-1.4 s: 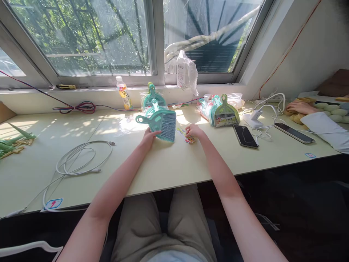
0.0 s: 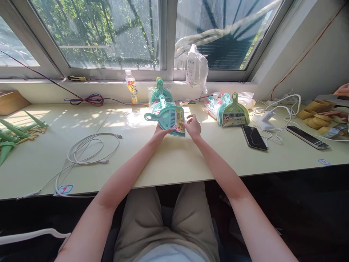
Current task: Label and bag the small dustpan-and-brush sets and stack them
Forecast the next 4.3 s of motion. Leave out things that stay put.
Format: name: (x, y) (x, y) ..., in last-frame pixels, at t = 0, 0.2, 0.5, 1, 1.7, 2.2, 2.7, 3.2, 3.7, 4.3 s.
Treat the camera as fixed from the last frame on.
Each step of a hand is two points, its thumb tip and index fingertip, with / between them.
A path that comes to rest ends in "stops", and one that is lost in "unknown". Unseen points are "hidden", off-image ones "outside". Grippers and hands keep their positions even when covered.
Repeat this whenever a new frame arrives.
clear plastic bag: (136, 119) (136, 119) (136, 119) (136, 119) (134, 118) (132, 114) (134, 108) (130, 110) (138, 103) (148, 106)
left hand: (174, 129)/(170, 117) (174, 129)/(170, 117) (175, 129)/(171, 119) (173, 130)/(169, 116) (146, 126)/(144, 123) (135, 117)/(136, 115) (141, 115)/(142, 110) (140, 117)/(144, 114) (146, 115)/(149, 113) (152, 111)/(155, 110)
right hand: (181, 122)/(187, 119) (179, 123)/(186, 121) (178, 124)/(185, 123) (177, 124)/(177, 122) (178, 124)/(179, 122) (178, 124)/(179, 121) (181, 120)/(182, 118) (177, 121)/(178, 119) stops

